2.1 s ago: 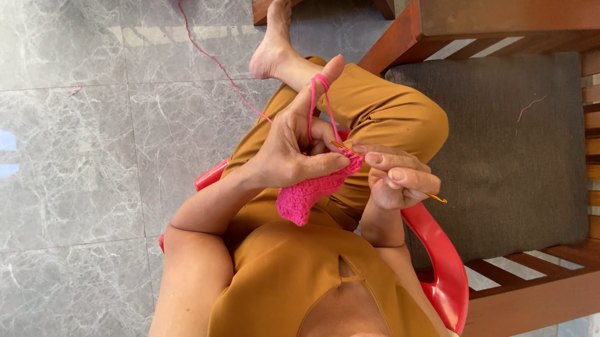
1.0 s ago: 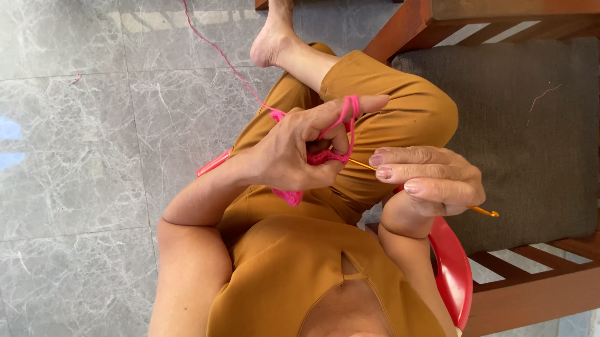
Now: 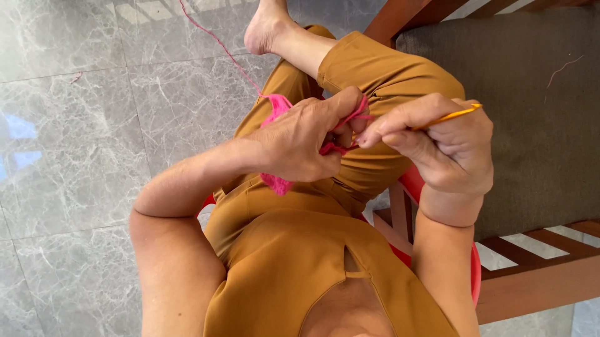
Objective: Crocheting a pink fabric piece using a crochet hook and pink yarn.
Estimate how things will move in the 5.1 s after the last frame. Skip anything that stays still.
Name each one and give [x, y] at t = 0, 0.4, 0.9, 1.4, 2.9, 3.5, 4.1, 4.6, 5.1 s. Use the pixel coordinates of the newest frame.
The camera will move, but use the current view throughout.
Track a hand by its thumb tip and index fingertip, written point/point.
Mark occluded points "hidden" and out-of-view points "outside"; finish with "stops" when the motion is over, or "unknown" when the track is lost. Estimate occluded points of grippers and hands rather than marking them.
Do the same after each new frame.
orange crochet hook: [417, 124] [445, 139] [430, 140] [419, 94] [412, 164] [411, 70] [371, 23] outside outside
pink crocheted fabric piece: [277, 178] [312, 166] [299, 174] [303, 158] [287, 166] [310, 138] [311, 67] [296, 32] [284, 41]
left hand: [330, 154]/[349, 129] [358, 133]/[342, 131] [353, 142]/[325, 145] [355, 139]/[348, 139] [333, 160]/[325, 120] [338, 122]/[329, 91] [330, 31]/outside outside [310, 7]/[308, 0]
right hand: [389, 129]/[384, 128] [424, 134]/[416, 127] [391, 144]/[387, 141] [385, 99]/[381, 105] [403, 162]/[381, 168] [418, 63]/[411, 58] [391, 19]/[385, 11] outside outside

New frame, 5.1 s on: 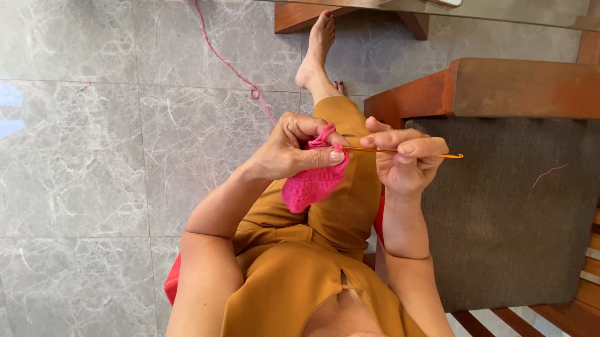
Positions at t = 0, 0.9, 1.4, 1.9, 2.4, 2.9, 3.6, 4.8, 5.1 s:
orange crochet hook: [397, 152] [394, 139] [392, 140] [406, 173] [417, 147] [410, 123] [420, 158] [433, 285] [437, 308]
pink crocheted fabric piece: [313, 183] [329, 166] [328, 175] [291, 194] [289, 189] [296, 183] [339, 166] [352, 251] [354, 275]
left hand: [341, 160]/[341, 151] [340, 144]/[342, 132] [342, 155]/[342, 143] [331, 173]/[339, 162] [339, 177]/[349, 177] [345, 166]/[348, 171] [351, 139]/[348, 134] [369, 231]/[364, 214] [368, 254]/[364, 236]
right hand: [401, 160]/[402, 155] [406, 136]/[402, 132] [404, 138]/[399, 135] [396, 180]/[394, 178] [396, 153]/[393, 146] [405, 121]/[397, 119] [412, 157]/[413, 153] [428, 294]/[432, 273] [434, 314]/[435, 296]

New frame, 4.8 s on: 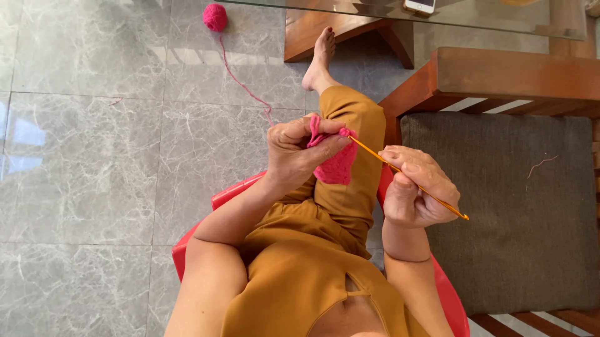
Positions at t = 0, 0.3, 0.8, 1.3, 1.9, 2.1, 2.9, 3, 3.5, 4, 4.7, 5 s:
orange crochet hook: [407, 177] [413, 193] [417, 197] [409, 181] [407, 150] [405, 151] [404, 150] [407, 155] [405, 169] [395, 188] [382, 132] [384, 132]
pink crocheted fabric piece: [336, 163] [340, 187] [344, 197] [341, 186] [340, 184] [340, 185] [340, 183] [339, 182] [334, 182] [337, 182] [334, 184] [327, 190]
left hand: [348, 142]/[341, 123] [350, 163]/[343, 145] [351, 177]/[346, 156] [346, 167]/[339, 149] [348, 159]/[338, 142] [348, 160]/[339, 144] [348, 163]/[337, 144] [348, 162]/[337, 145] [344, 160]/[337, 146] [346, 154]/[340, 143] [348, 162]/[338, 142] [347, 165]/[339, 146]
right hand: [403, 182]/[407, 170] [409, 195]/[410, 185] [415, 199]/[415, 189] [411, 182]/[409, 173] [420, 147]/[417, 143] [417, 147]/[413, 143] [416, 147]/[414, 141] [415, 152]/[414, 146] [405, 168]/[405, 160] [383, 185]/[388, 176] [401, 130]/[395, 125] [404, 130]/[397, 124]

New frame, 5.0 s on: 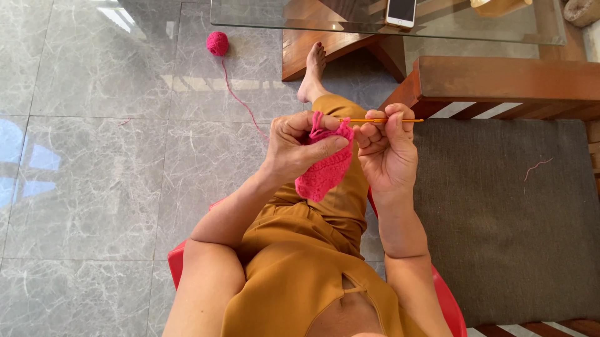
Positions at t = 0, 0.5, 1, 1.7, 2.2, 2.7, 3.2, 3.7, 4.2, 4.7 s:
orange crochet hook: [380, 121] [386, 124] [386, 125] [398, 128] [387, 127] [375, 132] [427, 125] [379, 112] [369, 112] [374, 111]
pink crocheted fabric piece: [325, 168] [323, 173] [322, 172] [329, 174] [334, 165] [338, 171] [331, 158] [338, 161] [336, 152] [337, 148]
left hand: [345, 145]/[337, 126] [341, 142]/[341, 136] [348, 148]/[340, 139] [350, 160]/[347, 138] [346, 143]/[341, 128] [358, 157]/[352, 140] [343, 141]/[336, 133] [346, 147]/[341, 135] [331, 127]/[334, 121] [300, 112]/[298, 120]
right hand: [398, 118]/[392, 112] [400, 121]/[396, 116] [404, 122]/[399, 117] [415, 122]/[408, 118] [397, 126]/[390, 120] [383, 129]/[378, 126] [419, 129]/[408, 116] [361, 122]/[357, 121] [349, 120]/[350, 117] [358, 121]/[358, 121]

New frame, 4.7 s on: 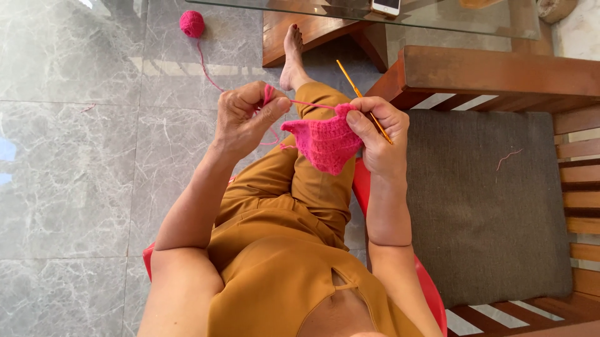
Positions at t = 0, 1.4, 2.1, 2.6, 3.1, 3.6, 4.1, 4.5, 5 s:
orange crochet hook: [365, 102] [388, 107] [388, 147] [387, 148] [381, 144] [373, 122] [380, 116] [403, 123] [390, 160]
pink crocheted fabric piece: [326, 140] [301, 156] [301, 163] [303, 165] [302, 165] [323, 160] [319, 158] [317, 159] [314, 143]
left hand: [288, 102]/[285, 110] [316, 119]/[320, 114] [322, 129]/[328, 114] [321, 132]/[329, 121] [324, 141]/[329, 129] [344, 140]/[315, 69] [346, 135]/[304, 60] [343, 132]/[297, 59] [330, 130]/[307, 80]
right hand: [348, 113]/[349, 112] [449, 143]/[392, 105] [390, 151]/[373, 143] [388, 149]/[371, 144] [371, 143]/[361, 140] [383, 124]/[376, 121] [392, 110]/[380, 113] [410, 120]/[399, 120] [384, 149]/[374, 152]

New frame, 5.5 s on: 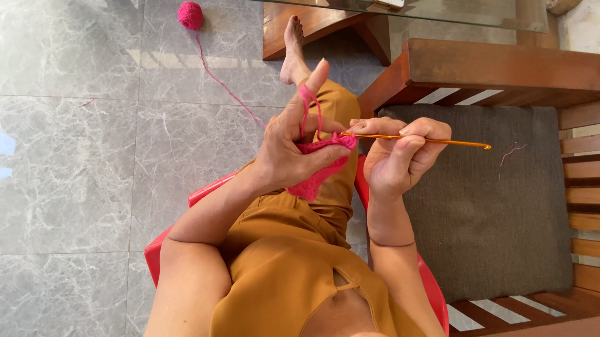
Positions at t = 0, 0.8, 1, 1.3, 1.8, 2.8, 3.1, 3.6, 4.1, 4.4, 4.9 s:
orange crochet hook: [414, 139] [385, 163] [382, 156] [369, 138] [388, 128] [405, 145] [397, 149] [374, 121] [385, 119] [386, 131] [385, 128]
pink crocheted fabric piece: [319, 168] [313, 153] [311, 153] [316, 164] [321, 165] [316, 169] [317, 166] [321, 162] [331, 152] [360, 176] [347, 171]
left hand: [350, 144]/[316, 65] [334, 121]/[301, 67] [330, 116]/[294, 70] [340, 134]/[313, 79] [338, 133]/[331, 96] [335, 138]/[331, 121] [338, 139]/[333, 118] [343, 137]/[332, 102] [304, 111]/[285, 109] [231, 108]/[238, 133] [370, 152]/[328, 45]
right hand: [418, 139]/[409, 132] [375, 159]/[371, 151] [370, 151]/[367, 145] [361, 138]/[364, 127] [392, 130]/[391, 127] [401, 153]/[394, 143] [389, 148]/[387, 144] [375, 125]/[379, 119] [389, 119]/[386, 117] [386, 131]/[382, 132] [383, 130]/[385, 127]

